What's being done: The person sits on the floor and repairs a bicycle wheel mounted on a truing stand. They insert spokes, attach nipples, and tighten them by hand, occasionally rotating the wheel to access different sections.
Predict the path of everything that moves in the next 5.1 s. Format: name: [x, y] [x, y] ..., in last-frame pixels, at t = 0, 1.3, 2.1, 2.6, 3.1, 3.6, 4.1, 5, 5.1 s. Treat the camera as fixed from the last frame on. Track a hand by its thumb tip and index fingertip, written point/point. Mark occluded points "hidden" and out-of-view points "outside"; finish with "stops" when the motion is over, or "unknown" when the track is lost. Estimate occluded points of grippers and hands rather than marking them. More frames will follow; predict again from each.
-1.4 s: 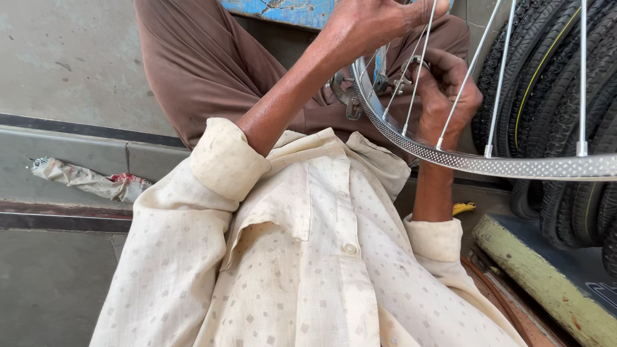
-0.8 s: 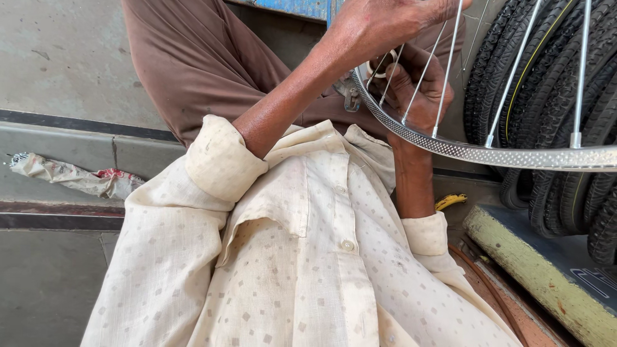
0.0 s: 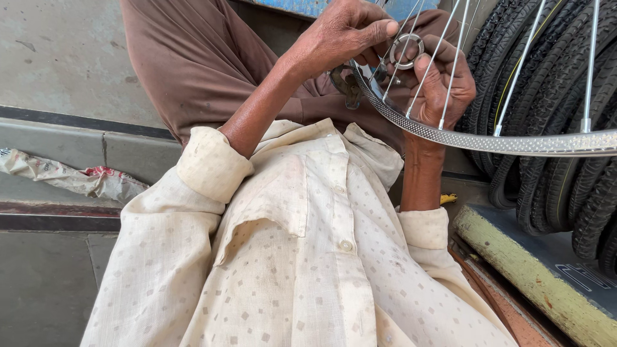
silver spoked bicycle wheel: [487, 63] [482, 53] [491, 43] [494, 44] [498, 33] [496, 32] outside outside outside
round metal spoke key: [406, 51] [371, 62] [377, 63] [378, 68] [381, 62] [383, 66] [391, 50] [383, 42] [380, 41]
left hand: [393, 30]/[397, 34] [391, 46]/[390, 32] [378, 55]/[384, 50] [393, 60]/[381, 66] [392, 56]/[395, 46] [398, 56]/[393, 55] [397, 52]/[400, 38] outside outside
right hand: [424, 59]/[427, 42] [384, 58]/[388, 46] [402, 63]/[380, 59] [395, 63]/[385, 56] [406, 64]/[387, 57] [400, 58]/[385, 54] [410, 56]/[390, 54] [387, 36]/[384, 13] [390, 42]/[380, 18]

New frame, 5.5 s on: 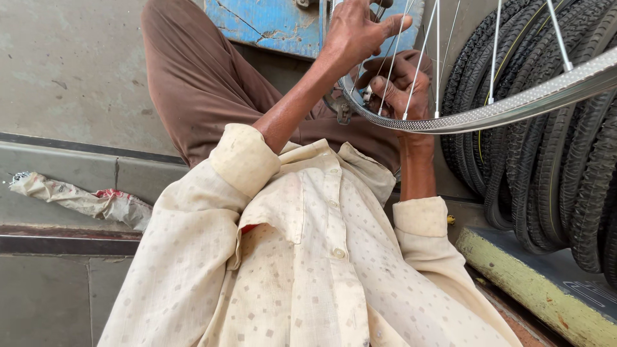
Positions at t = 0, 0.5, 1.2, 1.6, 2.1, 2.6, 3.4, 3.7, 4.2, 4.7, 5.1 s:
silver spoked bicycle wheel: [463, 50] [453, 53] [458, 48] [459, 48] [457, 45] [457, 46] [453, 50] [454, 53] stops
round metal spoke key: [370, 94] [355, 81] [364, 81] [368, 81] [364, 82] [358, 84] [360, 80] [359, 78] [360, 78] [358, 78] [353, 88]
left hand: [406, 22]/outside [408, 12]/outside [389, 37]/outside [353, 57]/[353, 45] [352, 100]/[359, 107] [352, 93]/[359, 98] [354, 93]/[361, 98] [353, 96]/[359, 98] [350, 96]/[358, 99] stops
right hand: [375, 76]/[367, 67] [356, 67]/[354, 67] [351, 69]/[351, 60] [380, 79]/[377, 69] [372, 59]/[363, 59] [354, 66]/[359, 49] [371, 57]/[361, 55] [362, 68]/[369, 59] [371, 74]/[370, 67] [377, 65]/[365, 64] [351, 63]/[349, 50]

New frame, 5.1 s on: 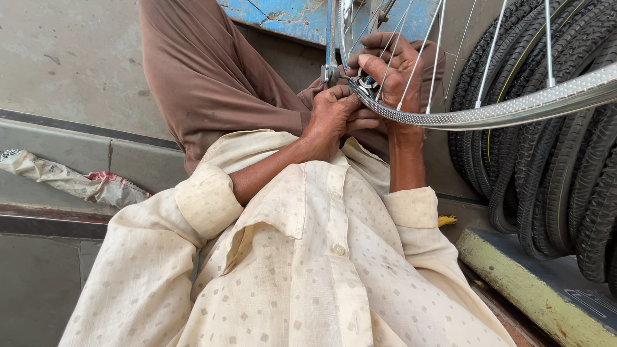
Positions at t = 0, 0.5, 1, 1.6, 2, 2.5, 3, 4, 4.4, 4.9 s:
silver spoked bicycle wheel: [472, 50] [471, 49] [472, 51] [469, 51] [470, 52] [469, 51] [468, 56] [468, 46] [443, 35] outside
round metal spoke key: [366, 82] [366, 78] [367, 74] [367, 75] [372, 77] [369, 75] [366, 85] [403, 88] [422, 146] hidden
left hand: [360, 89]/[367, 93] [362, 89]/[367, 94] [360, 93]/[366, 96] [360, 92]/[367, 96] [361, 93]/[366, 96] [360, 92]/[366, 95] [358, 93]/[364, 97] [371, 77]/[367, 74] [402, 91]/[396, 90] outside/[480, 31]
right hand: [366, 55]/[365, 41] [365, 57]/[369, 46] [366, 63]/[375, 48] [368, 61]/[376, 47] [390, 71]/[384, 68] [384, 58]/[373, 56] [367, 63]/[363, 56] [431, 84]/[418, 75] [410, 122]/[418, 121] [480, 51]/[523, 50]

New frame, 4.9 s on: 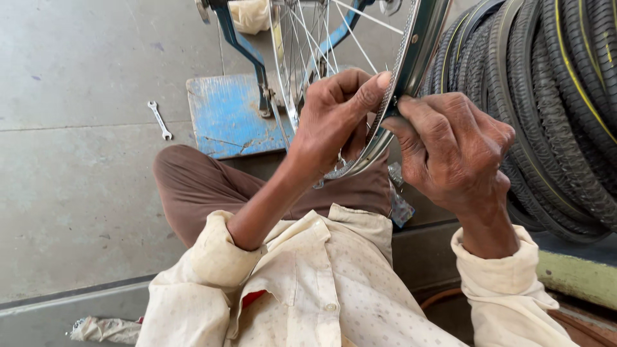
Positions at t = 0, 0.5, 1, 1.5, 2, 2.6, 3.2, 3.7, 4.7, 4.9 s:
silver spoked bicycle wheel: [352, 53] [362, 22] [372, 7] [381, 5] [384, 10] [385, 14] [387, 16] [388, 19] [386, 26] [387, 25]
thin metal spoke: [355, 40] [373, 31] [382, 21] [390, 25] [393, 26] [392, 22] [392, 22] [393, 24] stops
small metal spoke nipple: [395, 100] [415, 92] [437, 84] hidden hidden hidden hidden [451, 95] [449, 100] [449, 101]
left hand: [382, 79]/[384, 100] [402, 89]/[416, 71] [417, 90]/[430, 63] [425, 94]/[438, 71] [425, 92]/[439, 69] [424, 86]/[440, 72] [428, 83]/[441, 66] [429, 88]/[441, 67] stops
right hand: [386, 114]/[407, 104] [417, 92]/[427, 80] [426, 99]/[450, 75] [437, 97]/[457, 81] [440, 94]/[458, 84] [440, 101]/[463, 87] [444, 96]/[462, 84] [443, 101]/[468, 86] [436, 105]/[461, 96] [442, 105]/[462, 93]

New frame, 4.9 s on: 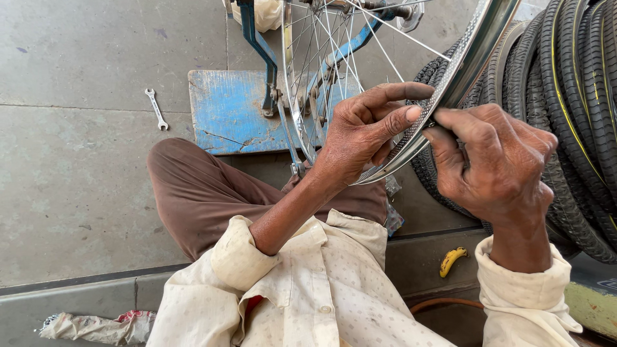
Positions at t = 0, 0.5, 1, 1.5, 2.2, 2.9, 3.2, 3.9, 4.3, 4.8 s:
silver spoked bicycle wheel: [381, 48] [381, 50] [380, 55] [374, 68] [342, 114] [321, 103] [303, 88] [323, 93] [354, 83] [403, 59]
thin metal spoke: [384, 50] [383, 52] [382, 53] [380, 61] hidden hidden hidden hidden hidden [348, 85]
small metal spoke nipple: [431, 123] [431, 124] [458, 132] [482, 139] hidden hidden hidden hidden hidden hidden
left hand: [412, 113]/[423, 91] [415, 118]/[423, 90] [414, 118]/[423, 87] [401, 118]/[413, 97] [321, 151]/[311, 113] [334, 130]/[327, 118] [305, 102]/[314, 117] [326, 111]/[320, 110] [337, 116]/[323, 95] [351, 118]/[352, 106]
right hand: [424, 126]/[443, 118] [423, 134]/[443, 122] [423, 130]/[441, 127] [478, 139]/[497, 142] [377, 199]/[378, 196] [394, 201]/[398, 201] [400, 166]/[402, 160] [339, 49]/[332, 58] [342, 53]/[336, 54] [373, 95]/[365, 88]

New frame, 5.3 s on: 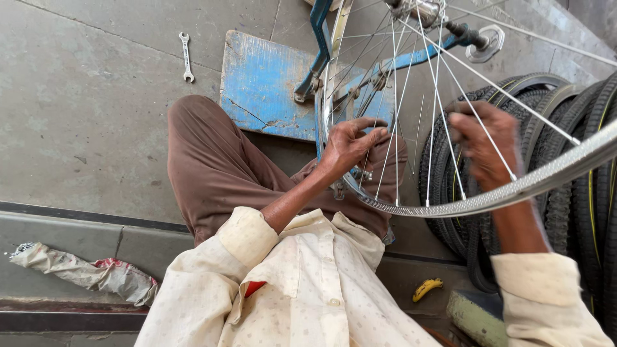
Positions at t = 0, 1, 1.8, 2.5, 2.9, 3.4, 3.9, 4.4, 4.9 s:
cloth-wrapped bundle of spokes: [85, 272] [85, 272] [85, 272] [85, 272] [85, 272] [85, 272] [85, 272] [82, 286] [235, 176]
thin metal spoke: [380, 96] [381, 71] [386, 67] [396, 24] [408, 25] [158, 28] [92, 144] stops
left hand: [381, 131]/[382, 121] [372, 72]/[380, 64] [376, 68]/[382, 57] [383, 41]/[384, 24] [389, 33]/[390, 27] [125, 29]/[143, 34] [81, 187]/[47, 194] [83, 225]/[75, 233] [254, 178]/[248, 177]
right hand: [450, 116]/[449, 109] [418, 66]/[420, 66] [531, 30]/[517, 29] [480, 18]/[472, 23] [449, 20]/[452, 22] [520, 48]/[513, 49] [378, 174]/[381, 168] [351, 209]/[349, 202] [331, 208]/[337, 202]

